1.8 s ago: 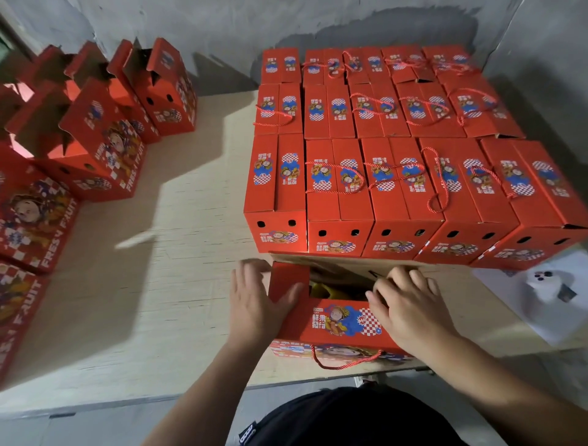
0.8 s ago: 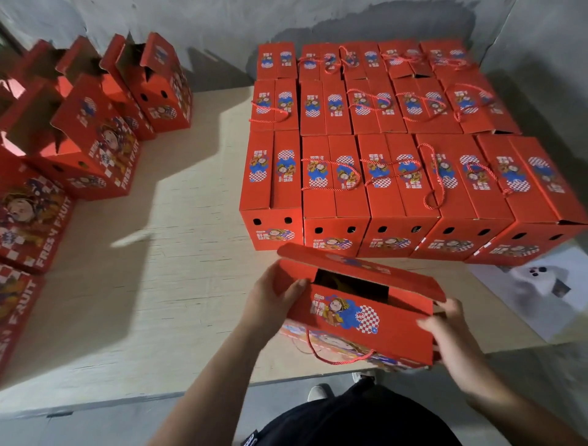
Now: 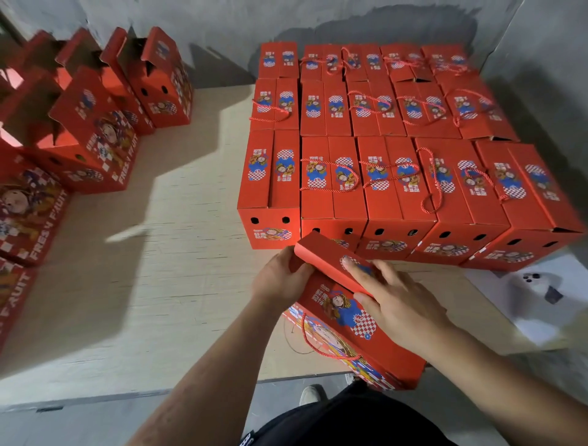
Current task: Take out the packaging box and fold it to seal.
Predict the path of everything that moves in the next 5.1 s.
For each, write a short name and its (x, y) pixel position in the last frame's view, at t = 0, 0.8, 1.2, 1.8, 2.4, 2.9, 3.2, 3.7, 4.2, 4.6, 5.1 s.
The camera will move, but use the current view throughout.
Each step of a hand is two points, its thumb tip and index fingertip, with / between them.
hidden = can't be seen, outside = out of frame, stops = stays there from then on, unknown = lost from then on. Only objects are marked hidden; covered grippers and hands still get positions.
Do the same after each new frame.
red fruit gift box with rope handles: (354, 313) (355, 312) (353, 310) (352, 310) (353, 308) (352, 310) (351, 309) (353, 308) (348, 309) (349, 293) (353, 290)
left hand: (311, 260)/(306, 251) (302, 254)/(304, 249) (304, 251)/(299, 246) (307, 264)/(299, 260) (334, 306)/(338, 285) (340, 314)/(344, 278) (337, 312)/(339, 278) (323, 281)/(304, 251) (291, 272)/(278, 269) (294, 279)/(284, 265) (287, 280)/(271, 270)
right hand: (358, 295)/(347, 257) (355, 294)/(348, 256) (355, 294)/(347, 256) (343, 303)/(341, 261) (359, 300)/(354, 260) (356, 300)/(353, 262) (382, 316)/(387, 264) (383, 312)/(394, 267) (398, 304)/(401, 298) (389, 293)/(419, 268) (431, 285)/(438, 302)

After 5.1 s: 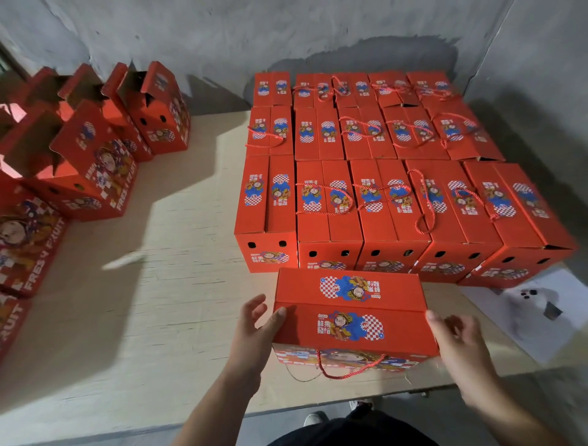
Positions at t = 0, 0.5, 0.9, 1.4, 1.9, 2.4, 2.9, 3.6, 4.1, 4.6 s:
red fruit gift box with rope handles: (351, 315) (351, 315) (350, 315) (348, 313) (350, 312) (325, 315) (325, 319) (295, 327) (187, 311) (202, 237)
left hand: (285, 306)/(269, 296) (288, 309)/(294, 324) (289, 313)/(297, 315) (303, 280)/(293, 283) (262, 317)/(270, 323) (304, 326)/(304, 352) (301, 280)/(313, 281) (249, 299)/(220, 273) (143, 349)/(142, 341) (171, 264)/(171, 262)
right hand: (428, 307)/(437, 323) (408, 331)/(398, 336) (409, 331)/(397, 330) (393, 298)/(404, 291) (400, 263)/(392, 272) (382, 312)/(395, 342) (344, 277)/(342, 282) (258, 255)/(249, 249) (130, 255)/(134, 243) (181, 189)/(185, 193)

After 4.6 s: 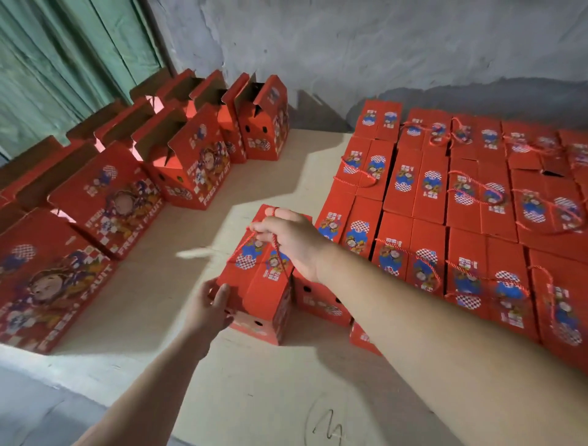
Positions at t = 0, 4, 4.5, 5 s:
red fruit gift box with rope handles: (262, 274) (329, 143) stops

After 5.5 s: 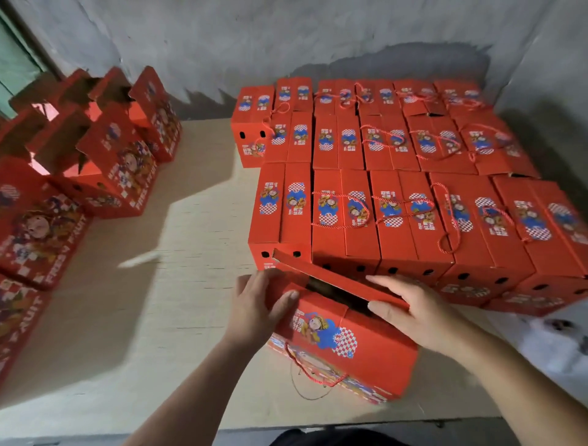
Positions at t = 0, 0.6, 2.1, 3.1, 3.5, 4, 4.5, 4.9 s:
red fruit gift box with rope handles: (342, 331) (333, 332) (333, 330) (332, 327) (329, 328) (312, 331) (297, 341) (255, 342)
left hand: (296, 293)/(282, 276) (297, 311)/(289, 308) (290, 305)/(305, 273) (288, 308)/(279, 298) (274, 307)/(277, 322) (274, 339)/(281, 347) (275, 300)/(295, 287) (240, 249)/(243, 288)
right hand: (374, 303)/(364, 276) (362, 307)/(344, 276) (364, 311)/(349, 280) (373, 313)/(404, 279) (386, 300)/(382, 298) (376, 315)/(372, 345) (287, 290)/(282, 290) (238, 274)/(222, 281)

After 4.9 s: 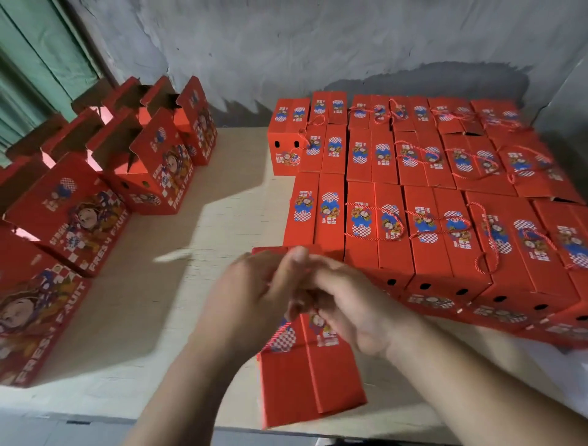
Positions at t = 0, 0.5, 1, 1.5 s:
red fruit gift box with rope handles: (308, 340) (252, 333) (239, 249) (268, 191)
left hand: (301, 251)/(294, 288) (250, 385)/(201, 357) (237, 265)/(229, 266) (260, 195)/(242, 199)
right hand: (292, 275)/(276, 281) (200, 290)/(214, 274) (243, 209)/(240, 203) (329, 221)/(341, 204)

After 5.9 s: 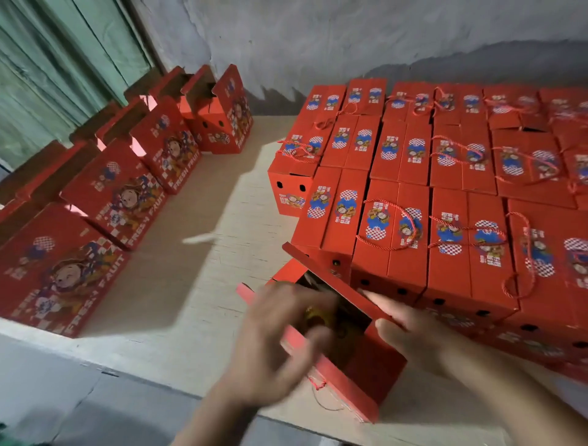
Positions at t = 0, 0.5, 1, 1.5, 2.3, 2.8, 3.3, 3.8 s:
red fruit gift box with rope handles: hidden (326, 334) (333, 355) (338, 352) (343, 354) stops

